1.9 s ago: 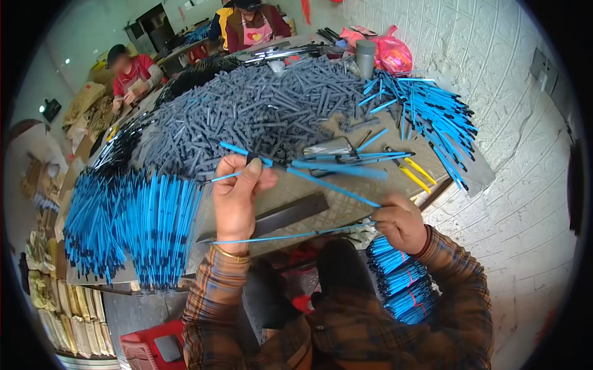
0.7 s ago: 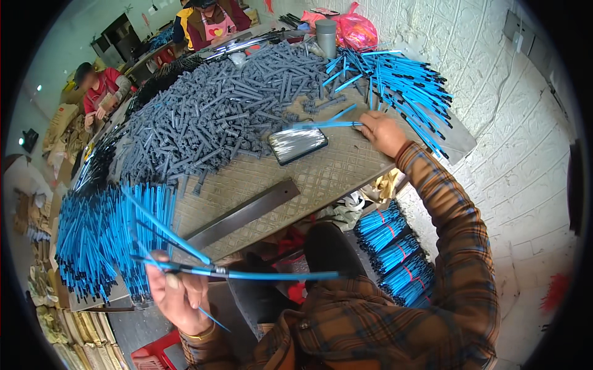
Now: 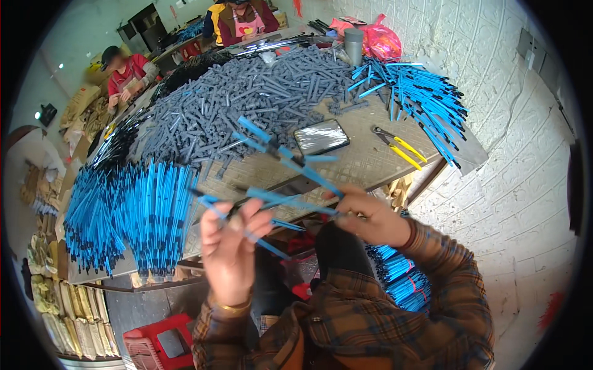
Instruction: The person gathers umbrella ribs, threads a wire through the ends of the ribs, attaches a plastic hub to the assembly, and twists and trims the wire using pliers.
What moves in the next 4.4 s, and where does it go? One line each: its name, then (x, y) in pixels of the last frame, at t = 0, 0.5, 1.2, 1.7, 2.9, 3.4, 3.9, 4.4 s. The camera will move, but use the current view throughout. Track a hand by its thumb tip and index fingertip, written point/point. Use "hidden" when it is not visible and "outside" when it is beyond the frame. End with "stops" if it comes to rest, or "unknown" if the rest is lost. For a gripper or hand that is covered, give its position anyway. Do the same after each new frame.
bundle of blue umbrella ribs: (243, 215) (267, 205) (266, 235) (269, 233) (282, 187) (250, 231) (212, 233) (216, 249)
blue folding umbrella rib: (289, 159) (292, 199) hidden hidden hidden hidden hidden hidden
blue folding umbrella rib: hidden hidden (410, 101) (397, 136) (375, 83) (331, 149) (246, 222) hidden
blue folding umbrella rib: hidden hidden hidden (377, 125) (322, 99) (301, 107) (301, 107) (296, 96)
left hand: (241, 215)/(233, 209) (247, 212)/(248, 204) (254, 239)/(269, 220) (262, 226)/(267, 197) (290, 167)/(278, 147) (244, 208)/(240, 183) (183, 239)/(179, 218) (226, 267)/(238, 254)
right hand: (339, 225)/(338, 218) (333, 235)/(328, 220) (413, 130)/(412, 130) (423, 179)/(421, 168) (417, 126)/(410, 110) (404, 200)/(398, 193) (344, 205)/(336, 200) (328, 104)/(331, 101)

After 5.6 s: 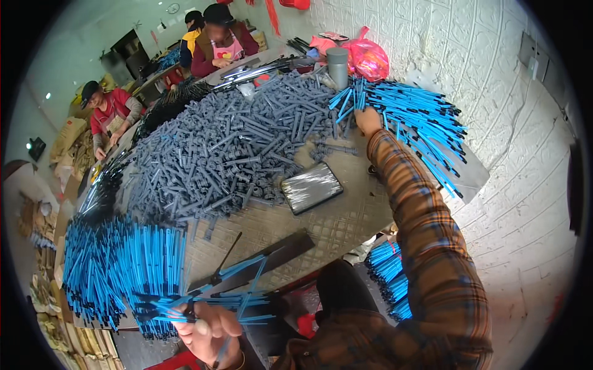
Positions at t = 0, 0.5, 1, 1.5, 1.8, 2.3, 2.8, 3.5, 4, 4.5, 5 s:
bundle of blue umbrella ribs: (199, 308) (237, 318) (212, 315) (235, 344) (200, 326) (206, 331) (200, 335) (205, 315) (222, 318) (223, 265) (219, 275)
blue folding umbrella rib: (357, 97) (299, 157) (193, 338) (185, 241) (213, 262) (218, 307) (209, 310) (242, 295) hidden hidden hidden
blue folding umbrella rib: hidden hidden hidden hidden hidden hidden hidden hidden (361, 95) (268, 172) (255, 260)
left hand: (186, 320)/(177, 298) (202, 309)/(215, 316) (192, 305)/(205, 308) (234, 335)/(239, 326) (176, 310)/(175, 296) (172, 313)/(179, 306) (170, 321)/(175, 316) (187, 315)/(180, 307) (219, 326)/(221, 313) (209, 251)/(205, 233) (192, 264)/(198, 270)
right hand: (354, 109)/(364, 112) (332, 251)/(327, 244) (259, 355)/(256, 334) (254, 279)/(260, 275) (290, 287)/(291, 286) (297, 308)/(287, 296) (298, 325)/(279, 322) (316, 276)/(307, 257) (361, 102)/(362, 108) (347, 239)/(348, 241) (330, 275)/(317, 257)

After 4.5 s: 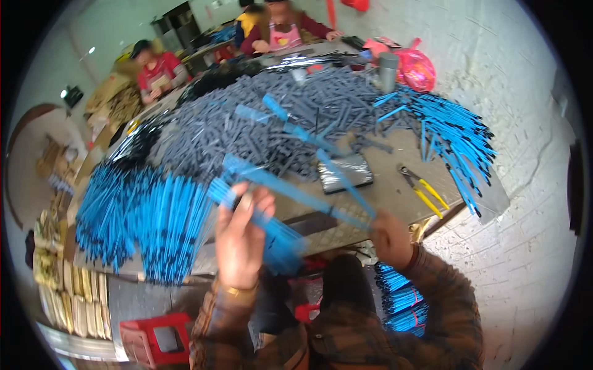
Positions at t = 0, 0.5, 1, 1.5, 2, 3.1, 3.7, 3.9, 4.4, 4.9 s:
bundle of blue umbrella ribs: (255, 220) (248, 229) (241, 264) (246, 257) (244, 257) (226, 270) (223, 271) (221, 264) (223, 263) (224, 319)
blue folding umbrella rib: (315, 148) (286, 223) hidden hidden hidden hidden hidden hidden hidden hidden
blue folding umbrella rib: hidden (390, 105) (392, 96) (407, 102) (253, 276) (231, 271) (216, 281) (215, 284) (227, 287) hidden
left hand: (246, 204)/(246, 188) (227, 212)/(230, 219) (212, 263)/(216, 254) (239, 263)/(246, 258) (234, 239)/(226, 229) (211, 249)/(214, 245) (216, 252)/(203, 249) (215, 254)/(202, 252) (213, 268)/(210, 262) (193, 332)/(209, 324)
right hand: (372, 225)/(373, 228) (348, 257)/(341, 236) (382, 110)/(376, 99) (442, 145)/(438, 132) (374, 288)/(366, 281) (315, 267)/(313, 264) (307, 291)/(296, 281) (309, 290)/(298, 277) (304, 290)/(300, 272) (285, 322)/(262, 283)

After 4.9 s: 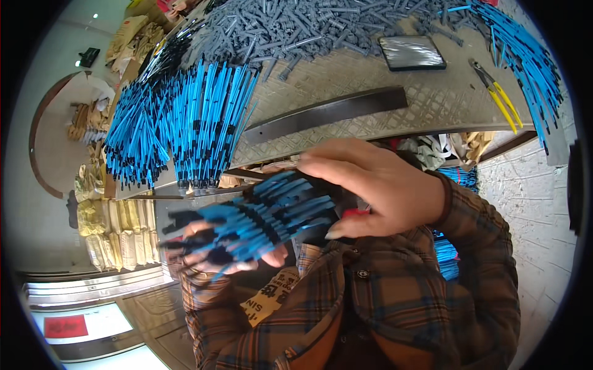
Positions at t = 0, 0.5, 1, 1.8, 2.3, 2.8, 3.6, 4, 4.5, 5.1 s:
bundle of blue umbrella ribs: (255, 222) (245, 247) (253, 265) (293, 163) (294, 142) (294, 142) (292, 142) (295, 144) stops
thin metal wire: hidden hidden hidden hidden (405, 40) (288, 120) (298, 121) (295, 127) (294, 132) (289, 139)
left hand: (215, 243)/(237, 231) (250, 221)/(282, 244) (263, 234)/(296, 255) (307, 193)/(313, 180) (312, 163)/(315, 146) unknown
right hand: (338, 227)/(310, 166) (314, 246)/(279, 170) (329, 253)/(288, 194) (405, 48)/(407, 45) (407, 45)/(409, 42) (326, 121)/(315, 111) (330, 125)/(323, 115) (326, 127)/(324, 120) (323, 129)/(321, 121) (321, 135)/(314, 126)

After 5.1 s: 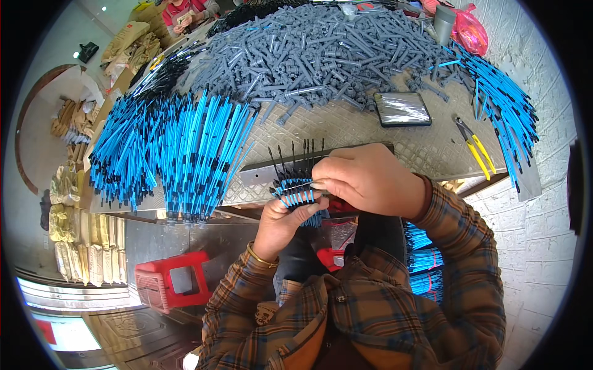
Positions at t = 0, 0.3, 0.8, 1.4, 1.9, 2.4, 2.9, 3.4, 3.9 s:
thin metal wire: (299, 187) (293, 192) (287, 194) (293, 188) (294, 189) (294, 194) (295, 198) (298, 203) (297, 207)
thin metal wire: hidden hidden hidden hidden (315, 170) (309, 174) (308, 176) (301, 180) hidden
left hand: (314, 208)/(318, 193) (315, 211)/(320, 195) (315, 211)/(320, 199) (315, 206)/(321, 197) (310, 207)/(316, 199) (308, 211)/(314, 201) (308, 213)/(313, 203) (311, 216)/(318, 207) (311, 217)/(318, 207)
right hand: (328, 186)/(324, 178) (322, 189)/(317, 182) (313, 195)/(311, 187) (322, 189)/(323, 180) (337, 178)/(330, 168) (332, 181)/(324, 172) (332, 183)/(327, 175) (324, 190)/(313, 178) (320, 194)/(309, 182)

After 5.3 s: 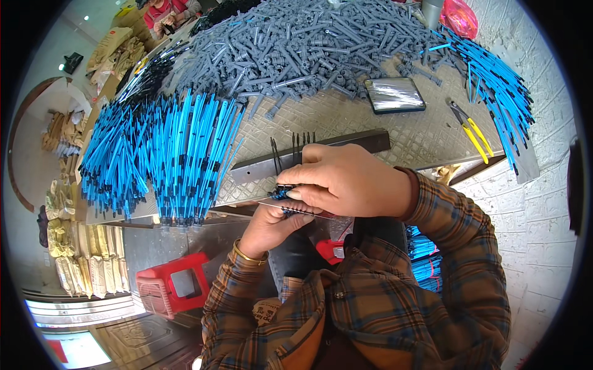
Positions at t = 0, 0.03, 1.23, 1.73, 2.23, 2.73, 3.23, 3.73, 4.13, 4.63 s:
bundle of blue umbrella ribs: (289, 196) (289, 196) (290, 198) (290, 202) (286, 199) (285, 200) (287, 203) (295, 191) (300, 187) (291, 195)
thin metal wire: (290, 209) (290, 209) (292, 202) (292, 206) (280, 201) (282, 203) (287, 208) (297, 201) (300, 206) (278, 197)
left hand: (309, 220)/(317, 209) (310, 221)/(318, 209) (305, 218)/(313, 206) (301, 221)/(310, 206) (303, 217)/(303, 205) (302, 220)/(303, 206) (305, 219)/(304, 204) (314, 212)/(314, 203) (314, 209)/(320, 200) (304, 213)/(312, 204)
right hand: (304, 195)/(289, 180) (304, 195)/(289, 179) (302, 187)/(276, 179) (302, 195)/(277, 188) (298, 190)/(273, 181) (293, 192)/(277, 185) (293, 195)/(278, 187) (303, 177)/(297, 165) (322, 175)/(325, 167) (362, 104)/(362, 96)

